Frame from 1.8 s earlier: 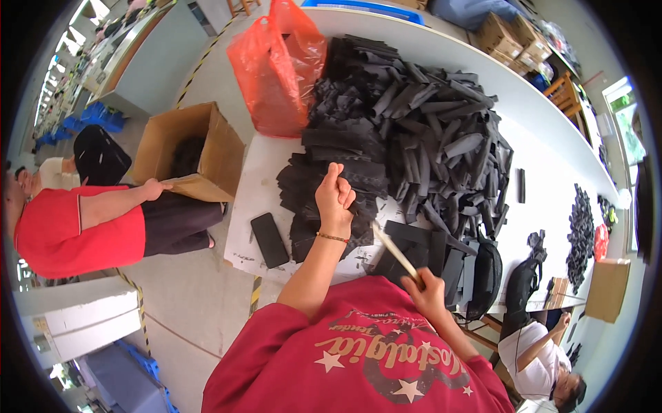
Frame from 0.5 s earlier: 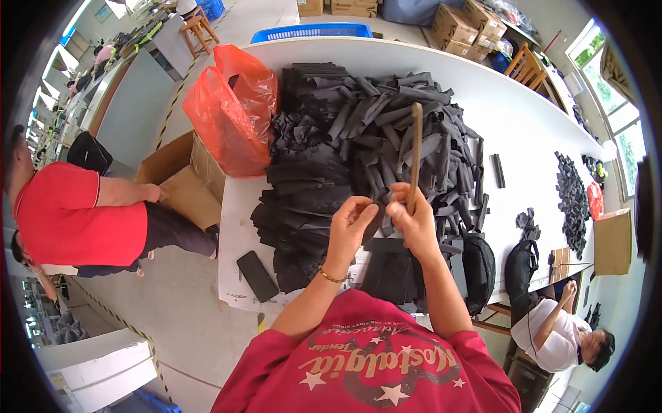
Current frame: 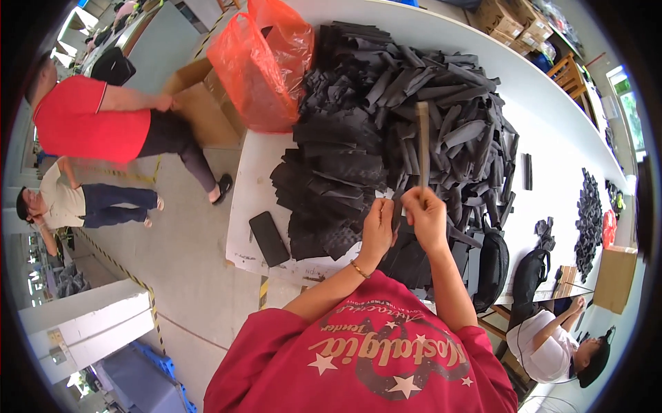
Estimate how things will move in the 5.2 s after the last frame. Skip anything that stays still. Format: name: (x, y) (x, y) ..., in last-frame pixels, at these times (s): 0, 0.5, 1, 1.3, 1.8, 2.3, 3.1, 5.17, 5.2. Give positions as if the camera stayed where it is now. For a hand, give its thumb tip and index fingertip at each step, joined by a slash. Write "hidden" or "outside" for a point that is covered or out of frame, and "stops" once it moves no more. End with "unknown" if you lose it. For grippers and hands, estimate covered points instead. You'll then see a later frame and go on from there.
flat wooden stick: (423, 153) (447, 145) (441, 149) (402, 203) (397, 209) (381, 206) (408, 201) (371, 205) (373, 205)
black fabric sleeve: (397, 212) (410, 214) (463, 114) stops
black fabric sleeve: hidden hidden hidden (343, 190) (348, 194) (338, 170) (346, 170) (348, 163) (349, 165)
left hand: (390, 203)/(393, 209) (395, 216)/(393, 222) (340, 190)/(334, 188) (341, 191)/(339, 186) (357, 198)/(358, 194) (336, 179)/(318, 166) (340, 179)/(344, 181) (352, 166)/(356, 155) (357, 169)/(358, 160)
right hand: (410, 192)/(410, 197) (430, 188)/(428, 190) (468, 183)/(464, 176) (434, 220)/(434, 213) (421, 225)/(420, 213) (399, 227)/(400, 209) (429, 226)/(430, 219) (380, 228)/(383, 210) (381, 227)/(385, 208)

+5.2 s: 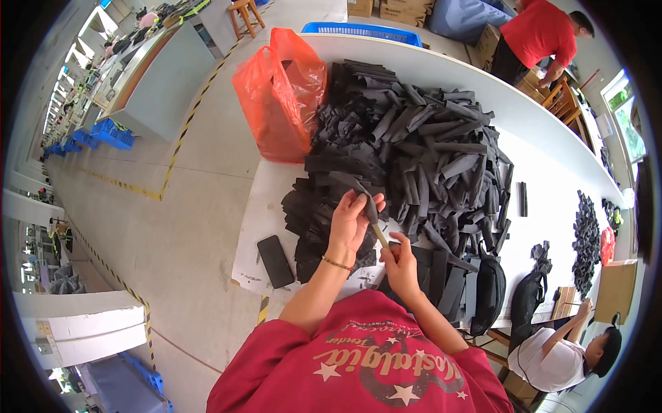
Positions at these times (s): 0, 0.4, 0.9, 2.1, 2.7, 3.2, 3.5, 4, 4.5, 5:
flat wooden stick: (378, 231) (370, 217) (375, 251) (428, 206) (539, 162) (410, 232) (401, 242) (393, 235) (367, 232) (397, 271)
black fabric sleeve: (358, 193) (364, 212) (365, 225) (392, 245) (494, 150) hidden hidden hidden hidden hidden
black fabric sleeve: hidden hidden hidden hidden hidden (351, 221) (353, 222) (382, 227) (366, 230) (327, 201)
left hand: (365, 197)/(366, 189) (366, 202)/(377, 200) (359, 191)/(365, 193) (347, 202)/(356, 200) (389, 269)/(384, 275) (356, 225)/(355, 222) (361, 225)/(362, 221) (395, 244)/(397, 234) (363, 214)/(371, 216) (304, 163)/(316, 169)
right hand: (384, 251)/(389, 234) (381, 248)/(384, 232) (386, 274)/(384, 273) (397, 246)/(400, 244) (513, 154)/(513, 153) (435, 253)/(433, 247) (427, 259)/(426, 252) (403, 254)/(399, 244) (383, 259)/(383, 259) (403, 293)/(406, 292)

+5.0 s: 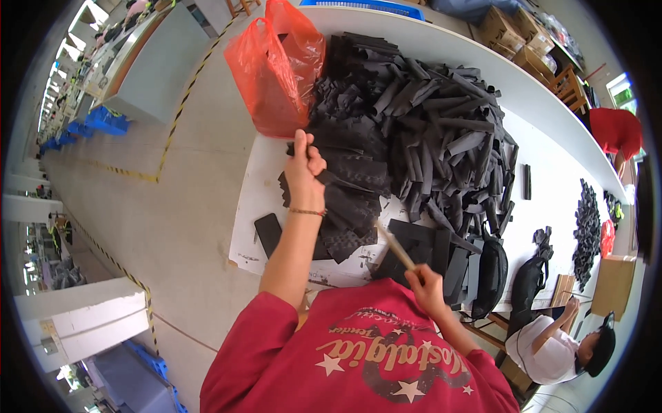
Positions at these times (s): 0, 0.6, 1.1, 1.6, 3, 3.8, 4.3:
flat wooden stick: (398, 251) (389, 224) (375, 187) (376, 231) (554, 119) (388, 218) (372, 213)
black fabric sleeve: (326, 178) (351, 180) (372, 187) (356, 197) (513, 110) hidden hidden
left hand: (300, 138)/(313, 144) (332, 149)/(342, 155) (377, 180)/(385, 188) (353, 166)/(361, 177) (370, 233)/(368, 228) (378, 222)/(377, 216) (370, 197)/(376, 197)
right hand: (405, 274)/(408, 272) (407, 252)/(407, 247) (391, 221)/(389, 218) (388, 253)/(389, 254) (529, 133)/(525, 131) (401, 236)/(399, 223) (387, 244)/(384, 238)

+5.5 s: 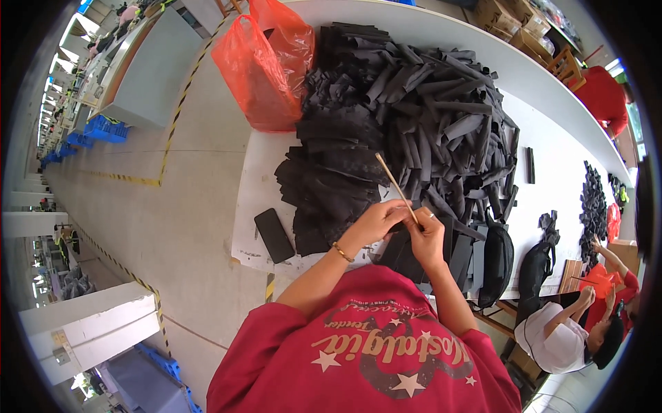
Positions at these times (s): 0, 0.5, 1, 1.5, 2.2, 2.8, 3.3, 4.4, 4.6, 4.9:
flat wooden stick: (397, 189) (523, 126) (469, 141) (462, 130) (410, 208) (364, 195) (387, 251) (522, 83) (423, 161) (394, 221)
black fabric sleeve: (401, 219) (461, 182) (430, 191) hidden hidden hidden hidden hidden hidden hidden
black fabric sleeve: hidden hidden hidden (347, 191) (356, 191) (361, 193) (344, 207) (510, 88) (504, 101) hidden
left hand: (406, 210)/(410, 208) (393, 241)/(391, 248) (424, 203)/(421, 210) (355, 201)/(356, 194) (357, 195)/(356, 189) (363, 188)/(373, 188) (310, 155)/(324, 166) (337, 220)/(340, 212) (331, 210)/(332, 207) (336, 201)/(335, 197)
right hand: (404, 219)/(407, 219) (496, 154)/(484, 158) (445, 174)/(445, 186) (467, 170)/(461, 167) (435, 221)/(433, 213) (383, 224)/(381, 213) (406, 275)/(409, 272) (515, 119)/(515, 119) (447, 198)/(446, 187) (426, 237)/(423, 228)

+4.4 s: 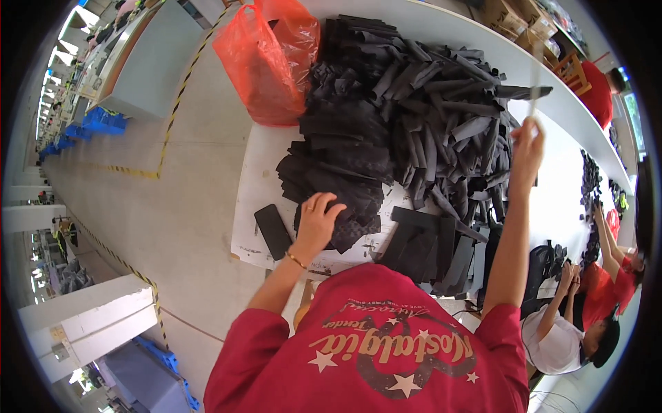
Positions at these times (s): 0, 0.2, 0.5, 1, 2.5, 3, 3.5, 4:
flat wooden stick: (535, 88) (430, 161) (398, 221) (363, 198) (442, 146) (495, 116) (411, 215) (388, 214)
black fabric sleeve: (522, 92) (516, 104) hidden hidden hidden hidden hidden hidden
black fabric sleeve: hidden (337, 197) (343, 200) (360, 195) (417, 207) (476, 70) (446, 68) (446, 68)
black fabric sleeve: hidden hidden hidden hidden hidden hidden (356, 184) (374, 204)
left hand: (339, 217)/(343, 210) (334, 206)/(335, 204) (339, 198)/(339, 194) (358, 196)/(346, 176) (413, 217)/(412, 231) (355, 212)/(359, 199) (352, 202)/(352, 198) (376, 213)/(378, 209)
right hand: (526, 125)/(525, 123) (453, 199)/(453, 188) (429, 238)/(427, 228) (383, 228)/(381, 216) (432, 187)/(433, 192) (494, 138)/(491, 133) (437, 238)/(439, 230) (408, 227)/(409, 218)

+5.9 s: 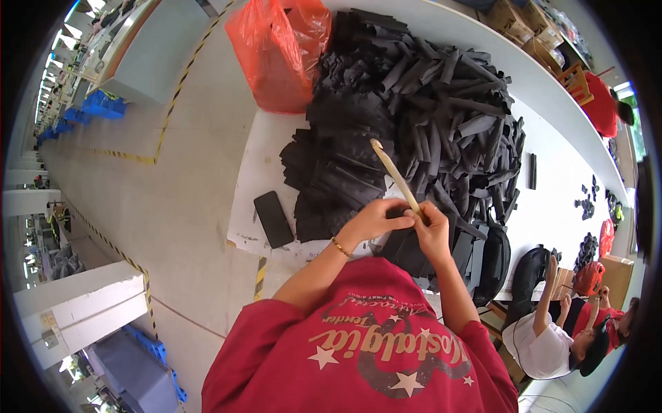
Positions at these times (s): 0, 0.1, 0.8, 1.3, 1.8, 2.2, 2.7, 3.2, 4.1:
flat wooden stick: (397, 178) (425, 156) (502, 94) (533, 100) (417, 210) (413, 206) (388, 197) (373, 218) (420, 188)
black fabric sleeve: (398, 214) (417, 214) (465, 150) (503, 85) (458, 65) stops
black fabric sleeve: hidden hidden hidden hidden (368, 179) (368, 179) (389, 194) (353, 187) (376, 205)
left hand: (408, 209)/(408, 209) (414, 218)/(415, 222) (457, 180)/(450, 168) (383, 196)/(384, 189) (368, 180)/(365, 178) (368, 180)/(364, 179) (387, 182)/(374, 167) (347, 158)/(354, 166) (351, 163)/(361, 171)
right hand: (410, 210)/(414, 215) (428, 195)/(432, 203) (492, 134)/(486, 144) (525, 129)/(519, 129) (443, 230)/(442, 224) (440, 227)/(440, 222) (403, 220)/(400, 211) (387, 242)/(388, 244) (400, 233)/(404, 220)

